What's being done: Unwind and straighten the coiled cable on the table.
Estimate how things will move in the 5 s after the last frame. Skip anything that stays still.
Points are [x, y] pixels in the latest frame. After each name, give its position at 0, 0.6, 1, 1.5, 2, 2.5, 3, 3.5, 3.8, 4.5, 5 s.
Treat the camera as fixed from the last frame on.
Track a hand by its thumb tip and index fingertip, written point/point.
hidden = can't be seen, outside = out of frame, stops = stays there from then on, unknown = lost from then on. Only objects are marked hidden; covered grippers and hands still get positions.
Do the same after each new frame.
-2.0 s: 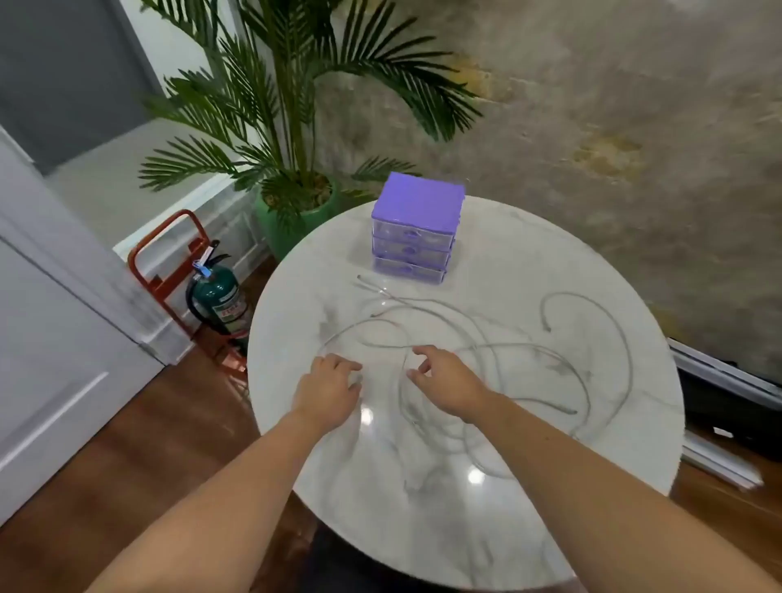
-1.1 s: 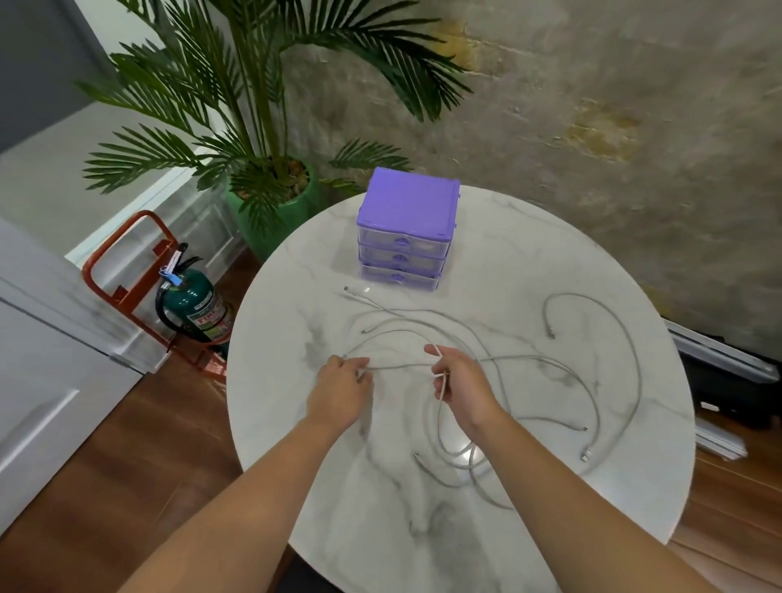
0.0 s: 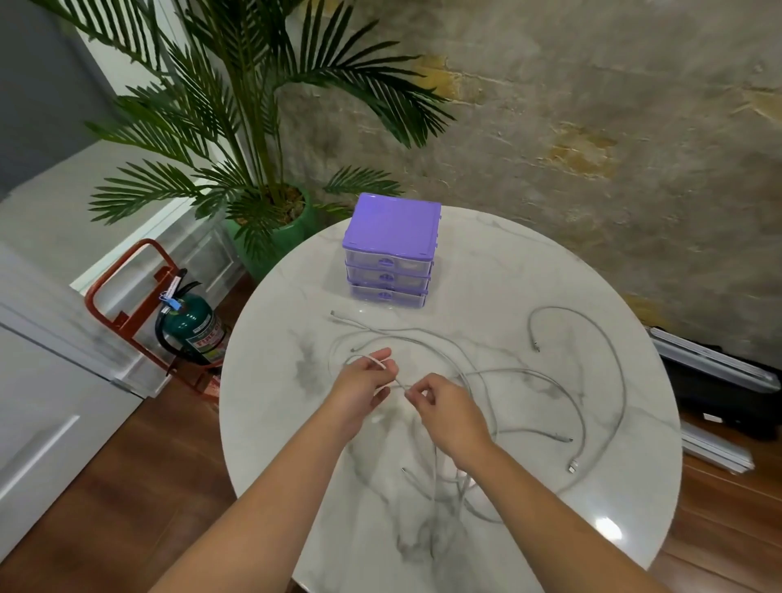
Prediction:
grey cable: [433, 452] [444, 410] [489, 425] [438, 390] [434, 346] [439, 287] [498, 309] [535, 345] [543, 384] [499, 406] [491, 441]
left hand: [395, 363]/[394, 350] [330, 326]/[339, 314] [280, 308]/[303, 305] [426, 369]/[437, 366] [354, 312]/[363, 326] [357, 317]/[368, 334] [423, 325]/[430, 344] [473, 354]/[479, 372] [492, 370]/[493, 388] [378, 329]/[399, 333] [338, 353]/[344, 349]
right hand: [409, 386]/[412, 393] [437, 402]/[452, 431] [499, 424]/[507, 449] [458, 388]/[445, 395] [502, 381]/[502, 393] [539, 377]/[532, 357] [656, 376]/[630, 373] [683, 444]/[661, 442] [631, 408]/[636, 384] [582, 420]/[577, 417] [556, 466]/[552, 450]

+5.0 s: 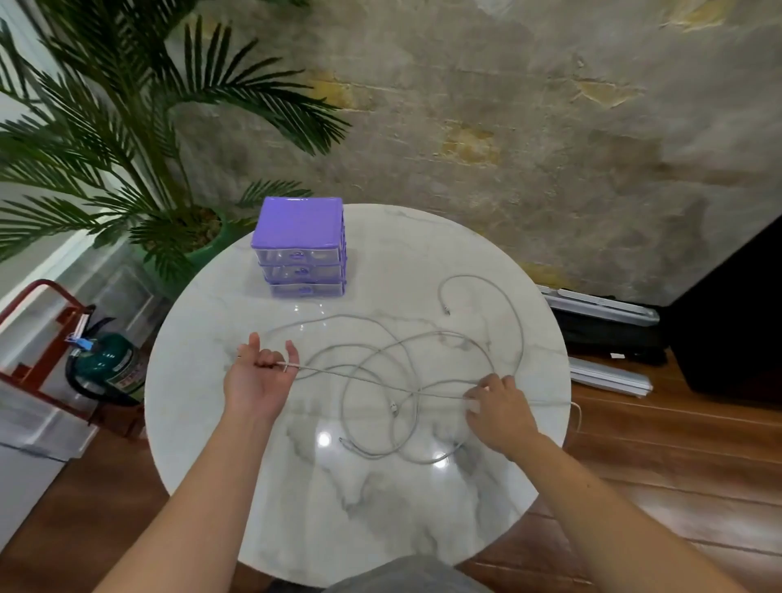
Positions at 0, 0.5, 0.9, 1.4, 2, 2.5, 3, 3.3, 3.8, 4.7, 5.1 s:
grey cable: [409, 391] [410, 398] [377, 405] [357, 403] [366, 411] [367, 400] [364, 399] [324, 363] [347, 355] [371, 394] [389, 327]
grey cable: [373, 356] [373, 356] [373, 356] [353, 371] [414, 325] [421, 328] [425, 327] [429, 328] [433, 324] hidden hidden
left hand: [257, 342]/[261, 336] [254, 337]/[274, 332] [248, 350]/[267, 351] [253, 344]/[272, 341] [274, 336]/[301, 336] [270, 321]/[291, 309] [276, 318]/[296, 309] [252, 315]/[266, 313] [199, 312]/[215, 310] [394, 345]/[392, 365] [359, 321]/[365, 339]
right hand: [470, 403]/[468, 392] [472, 411]/[464, 413] [399, 363]/[387, 360] [387, 360]/[379, 347] [343, 327]/[332, 334] [346, 363]/[332, 364] [345, 358]/[337, 368] [334, 359]/[348, 379] [403, 341]/[433, 375] [392, 317]/[411, 359] [418, 350]/[451, 367]

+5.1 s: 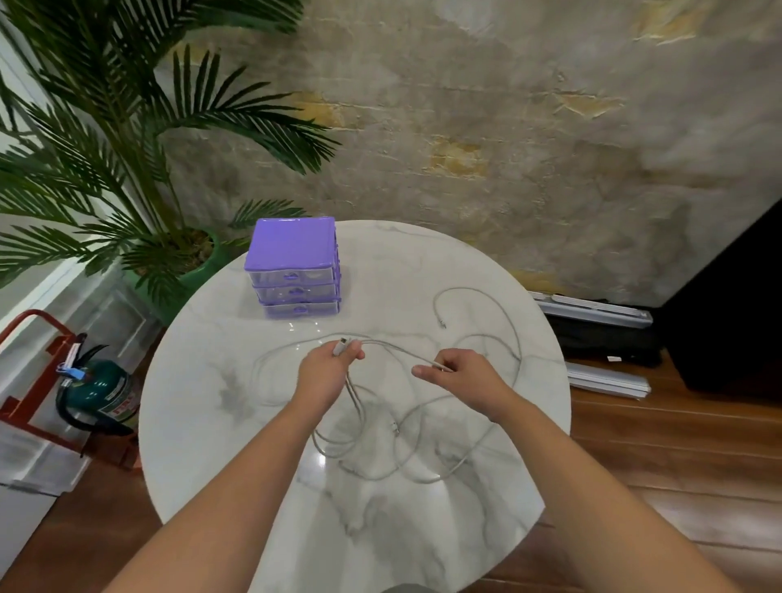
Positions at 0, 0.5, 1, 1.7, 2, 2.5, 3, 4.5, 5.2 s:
grey cable: [385, 345] [393, 338] [422, 337] [419, 334] [417, 332] [427, 331] [415, 337] [398, 393] [384, 421]
left hand: [355, 341]/[361, 358] [305, 332]/[315, 344] [335, 334]/[344, 345] [317, 335]/[327, 346] [321, 335]/[331, 346] [364, 348]/[369, 363] [369, 343]/[373, 363] [225, 359]/[242, 373] [217, 352]/[241, 370]
right hand: [416, 368]/[449, 383] [509, 363]/[503, 377] [536, 358]/[542, 381] [552, 360]/[544, 364] [561, 359]/[553, 363] [572, 381]/[566, 387] [485, 360]/[479, 340] [539, 393]/[526, 389] [421, 407]/[423, 413]

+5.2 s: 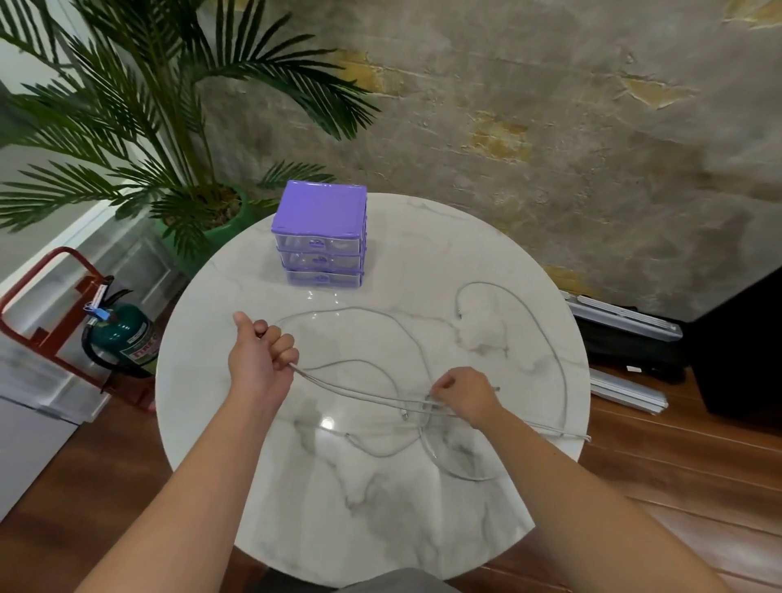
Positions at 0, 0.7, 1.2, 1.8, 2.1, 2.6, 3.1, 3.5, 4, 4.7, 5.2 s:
grey cable: [397, 402] [374, 380] [383, 391] [382, 393] [368, 381] [338, 357] [365, 360] [383, 364] [410, 389] [441, 320] [432, 319]
grey cable: [562, 428] [549, 433] [538, 402] [509, 382] [505, 385] [497, 390] [521, 396] [532, 379] hidden hidden hidden
left hand: [238, 311]/[261, 332] [252, 309]/[272, 315] [257, 300]/[275, 312] [277, 302]/[299, 295] [265, 298]/[290, 292] [267, 291]/[291, 298] [237, 297]/[257, 311] [218, 286]/[235, 303] [395, 327]/[398, 337] [402, 306]/[401, 329] [359, 290]/[359, 308]
right hand: [435, 393]/[436, 399] [422, 371]/[420, 381] [399, 329]/[384, 336] [353, 340]/[333, 339] [353, 343]/[340, 341] [345, 344]/[357, 362] [385, 348]/[420, 378] [472, 354]/[487, 398] [455, 327]/[470, 369] [476, 368]/[512, 381] [524, 363]/[553, 399]

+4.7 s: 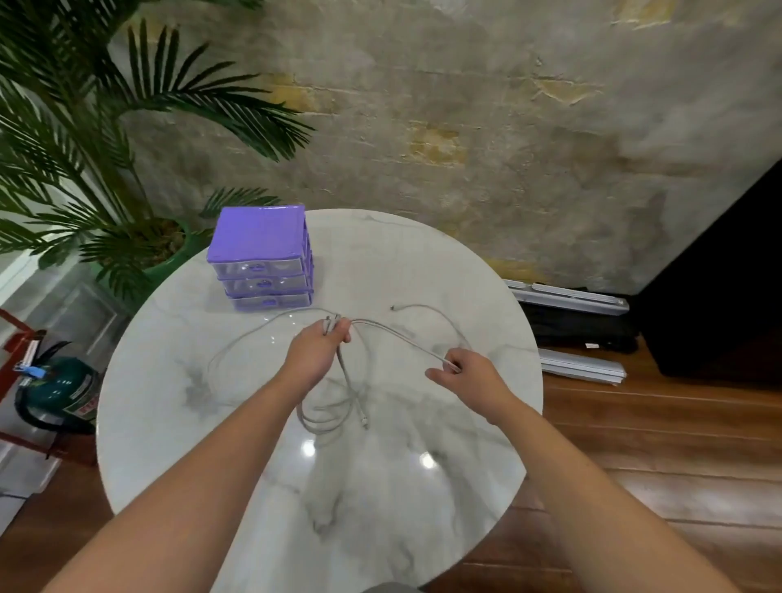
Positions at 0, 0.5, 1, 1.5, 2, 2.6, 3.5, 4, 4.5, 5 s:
grey cable: [385, 328] [376, 328] [384, 318] [393, 324] [382, 325] [354, 313] [370, 362] [346, 374] [352, 381] [354, 395]
left hand: [345, 319]/[346, 342] [300, 309]/[301, 327] [280, 305]/[285, 317] [304, 318]/[306, 333] [309, 324]/[313, 340] [307, 317]/[311, 334] [179, 325]/[203, 338] [163, 315]/[192, 330] [157, 334]/[194, 347] [174, 356]/[200, 374]
right hand: [426, 369]/[460, 376] [470, 357]/[501, 387] [489, 346]/[486, 361] [526, 338]/[522, 345] [515, 349]/[517, 350] [372, 337]/[377, 296] [466, 331]/[479, 355] [369, 400]/[371, 350] [379, 350]/[408, 393] [436, 374]/[458, 399]

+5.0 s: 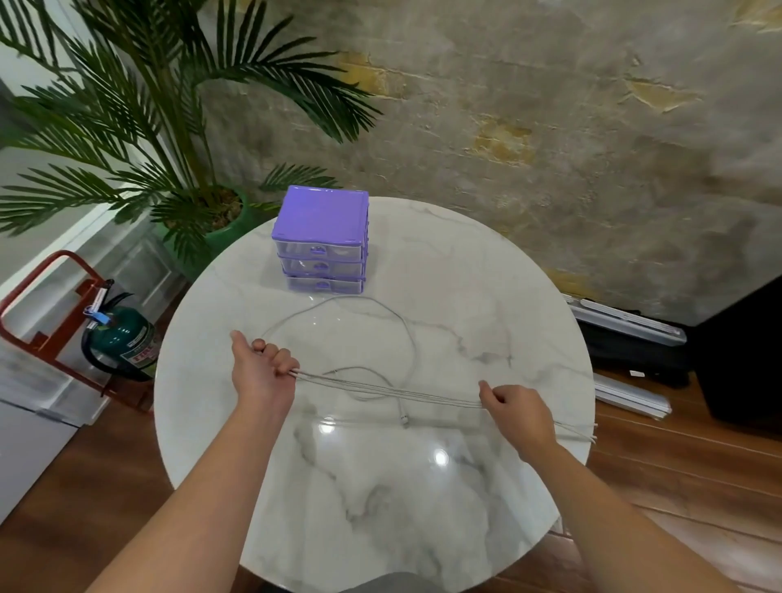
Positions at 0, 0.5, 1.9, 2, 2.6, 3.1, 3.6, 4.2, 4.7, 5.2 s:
grey cable: [403, 394] [370, 392] [365, 403] [362, 401] [323, 357] [336, 354] [376, 368] [384, 364] [389, 396] [424, 419]
grey cable: [299, 313] [299, 313] [352, 301] [351, 302] [343, 313] [348, 329] [355, 327] hidden hidden hidden
left hand: [237, 328]/[259, 349] [219, 320]/[249, 342] [290, 300]/[321, 301] [290, 299]/[324, 298] [277, 288]/[295, 295] [290, 279]/[292, 279] [251, 284]/[263, 310] [195, 282]/[233, 309] [315, 286]/[308, 302] [457, 373]/[445, 392]
right hand: [486, 386]/[509, 416] [387, 378]/[387, 384] [335, 327]/[322, 337] [332, 328]/[319, 335] [321, 340]/[324, 352] [348, 352]/[353, 373] [399, 352]/[418, 397] [471, 353]/[478, 394] [475, 345]/[485, 389] [455, 328]/[468, 373]

